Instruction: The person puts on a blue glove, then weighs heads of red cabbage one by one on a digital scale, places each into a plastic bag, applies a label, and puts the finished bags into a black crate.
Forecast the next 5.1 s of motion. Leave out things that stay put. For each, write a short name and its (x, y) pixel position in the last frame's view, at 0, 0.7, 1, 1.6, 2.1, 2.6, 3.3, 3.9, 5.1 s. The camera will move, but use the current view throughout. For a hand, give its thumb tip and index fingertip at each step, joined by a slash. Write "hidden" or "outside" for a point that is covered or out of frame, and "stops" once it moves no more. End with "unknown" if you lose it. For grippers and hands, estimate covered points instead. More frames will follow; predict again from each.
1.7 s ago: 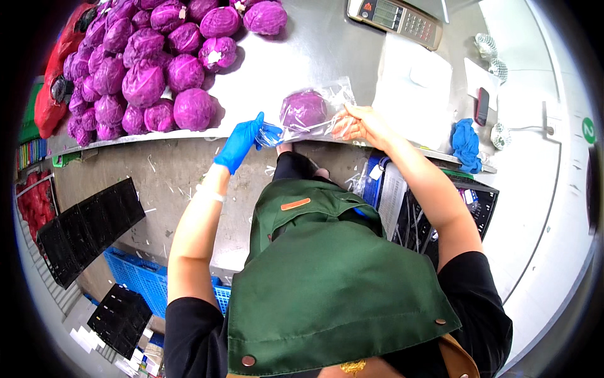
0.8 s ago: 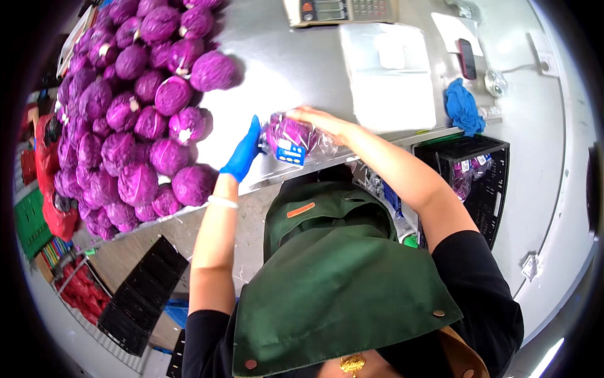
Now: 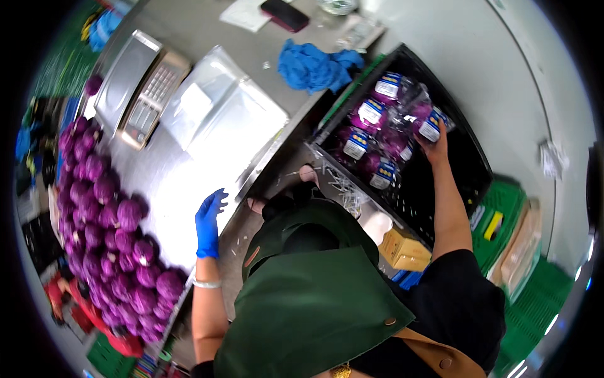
red cabbage in clear labelled bag: (422, 115) (407, 116) stops
red cabbage head: (171, 283) (171, 283) (171, 283) (175, 282) (186, 249) (162, 238) (188, 247) (186, 257) (186, 248)
clear plastic bag with label: (223, 115) (220, 121) (195, 175) (185, 195) (162, 226) (164, 238) (209, 258) (207, 271) (193, 252)
left hand: (218, 196)/(223, 190) (219, 145)/(219, 141) (203, 204)/(206, 195) (221, 217)/(215, 210) (183, 245)/(168, 230) (190, 252)/(172, 233) (231, 286)/(209, 282) (230, 287)/(221, 276) (201, 275)/(204, 263)
right hand: (439, 120)/(427, 116) (293, 153)/(284, 143) (229, 173)/(224, 164) (185, 291)/(166, 267) (176, 234)/(185, 234) (198, 233)/(186, 211) (250, 246)/(264, 241) (252, 299)/(248, 292) (200, 228)/(212, 232)

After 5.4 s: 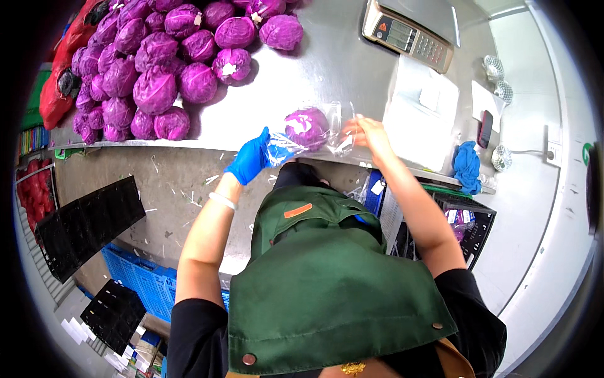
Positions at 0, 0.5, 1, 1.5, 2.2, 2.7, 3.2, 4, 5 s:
red cabbage head: (307, 129) (302, 131) (356, 130) (442, 261) (415, 262) hidden hidden hidden hidden
clear plastic bag with label: (311, 132) (296, 133) (358, 136) (444, 260) (415, 262) hidden hidden hidden hidden
red cabbage head: (281, 33) (281, 33) (281, 33) (281, 33) (281, 33) (281, 33) (281, 35) (318, 125) (309, 128)
clear plastic bag with label: hidden (420, 117) (420, 117) (420, 117) (409, 114) (352, 109) (309, 105) (325, 107) (320, 161)
left hand: (267, 128)/(286, 136) (259, 122)/(262, 100) (336, 106)/(331, 110) (407, 157)/(405, 154) (394, 124)/(392, 121) (342, 123)/(349, 116) (319, 134)/(324, 123) (305, 151)/(336, 128) (281, 196)/(287, 182)
right hand: (349, 122)/(341, 133) (313, 157)/(292, 126) (392, 130)/(373, 120) (448, 271)/(444, 262) (428, 255)/(437, 254) (376, 149)/(375, 135) (284, 53)/(284, 20) (335, 139)/(342, 132) (289, 219)/(292, 206)

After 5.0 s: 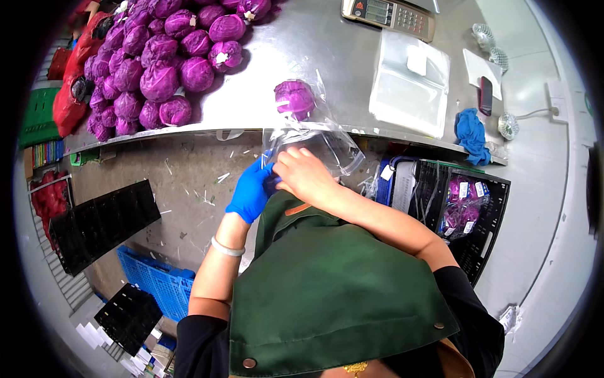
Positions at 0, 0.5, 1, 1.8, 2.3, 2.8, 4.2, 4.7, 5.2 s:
red cabbage head: (294, 99) (292, 101) (296, 104) (295, 117) (333, 32) outside (431, 263) hidden hidden
clear plastic bag with label: (307, 128) (299, 131) (296, 109) (293, 118) (333, 32) outside (433, 262) hidden hidden
clear plastic bag with label: hidden hidden hidden (408, 85) (408, 85) (408, 85) (408, 85) (401, 83) (338, 62)
left hand: (271, 165)/(279, 153) (262, 183)/(257, 151) (261, 138)/(272, 130) (283, 111)/(275, 91) (321, 25)/(323, 29) outside (380, 78)/(385, 77) (390, 91)/(395, 91) (317, 71)/(327, 70)
right hand: (281, 188)/(283, 173) (408, 230)/(409, 227) (330, 114)/(326, 119) (296, 129)/(285, 102) (354, 23)/(351, 32) outside (443, 272)/(440, 263) (461, 167)/(467, 161) (353, 56)/(351, 46)

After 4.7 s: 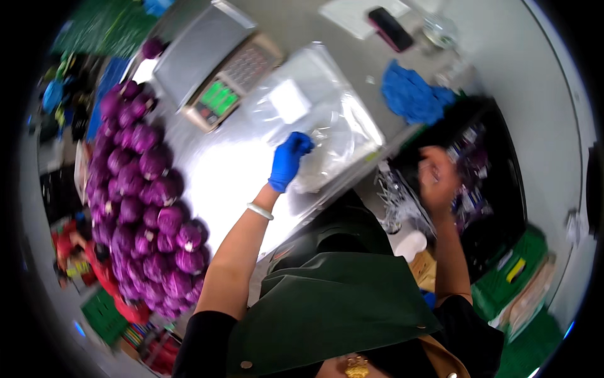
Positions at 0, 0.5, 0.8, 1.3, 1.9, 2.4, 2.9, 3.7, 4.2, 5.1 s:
red cabbage head: (144, 138) (144, 138) (144, 138) (150, 132) (264, 153) (239, 219) (218, 249) (235, 245) (234, 252) (230, 263)
clear plastic bag with label: (307, 128) (242, 182) (237, 179) (221, 168) (225, 222) (230, 242) (223, 259) (252, 250) (249, 259) (257, 273)
left hand: (305, 146)/(309, 141) (240, 204)/(243, 195) (247, 204)/(241, 192) (230, 181)/(226, 175) (239, 216)/(209, 204) (253, 227)/(227, 215) (235, 265)/(222, 261) (264, 253)/(259, 248) (268, 255)/(266, 251) (255, 294)/(235, 294)
right hand: (424, 164)/(427, 152) (241, 186)/(234, 170) (145, 186)/(123, 171) (135, 133)/(138, 138) (242, 156)/(248, 159) (240, 197)/(233, 182) (268, 217)/(268, 209) (262, 247)/(253, 248) (277, 278)/(268, 278) (298, 226)/(266, 232)

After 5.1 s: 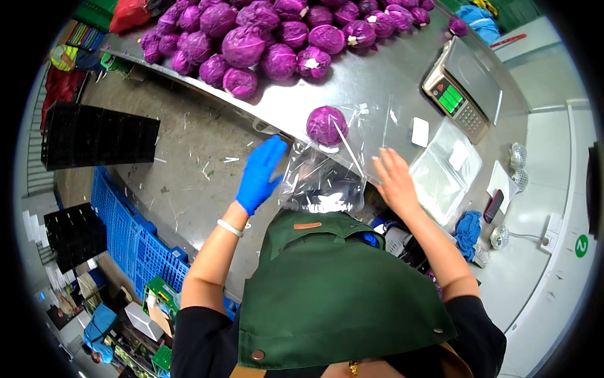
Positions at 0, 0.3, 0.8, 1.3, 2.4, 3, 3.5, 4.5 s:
red cabbage head: (327, 126) (331, 127) (324, 130) (345, 126) (422, 322) hidden hidden hidden
clear plastic bag with label: (326, 161) (331, 132) (322, 134) (343, 129) (418, 321) hidden hidden hidden
clear plastic bag with label: (401, 146) (401, 146) (401, 146) (401, 146) (401, 146) (400, 154) (394, 129) (373, 130)
left hand: (277, 164)/(278, 139) (294, 147)/(303, 146) (305, 132)/(312, 143) (339, 110)/(336, 108) (396, 164)/(392, 163) (389, 160)/(391, 156) (371, 124)/(374, 124) (369, 123)/(372, 115)
right hand: (381, 186)/(376, 159) (363, 143)/(360, 146) (337, 151)/(327, 118) (340, 127)/(346, 110) (416, 327)/(414, 321) (443, 259)/(449, 254) (394, 140)/(391, 145) (253, 67)/(222, 55)

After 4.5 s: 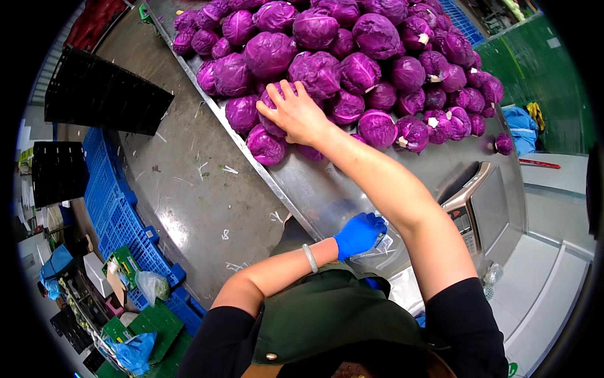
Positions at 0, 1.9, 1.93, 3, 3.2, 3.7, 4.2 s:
large red cabbage head: (279, 112) (381, 270) (380, 266) (361, 253) (358, 255) (361, 275) (360, 258)
clear plastic bag with label: (377, 241) (400, 239) (400, 239) (345, 263) (344, 268) (349, 285) (345, 272)
left hand: (377, 234)/(384, 227) (355, 246)/(389, 247) (355, 246)/(388, 249) (298, 247)/(320, 233) (300, 254)/(311, 230) (309, 263)/(315, 245) (302, 257)/(314, 234)
right hand: (289, 131)/(260, 103) (389, 281)/(393, 258) (384, 274)/(392, 257) (352, 294)/(357, 289) (356, 304)/(362, 296) (305, 323)/(311, 320) (320, 317)/(327, 313)

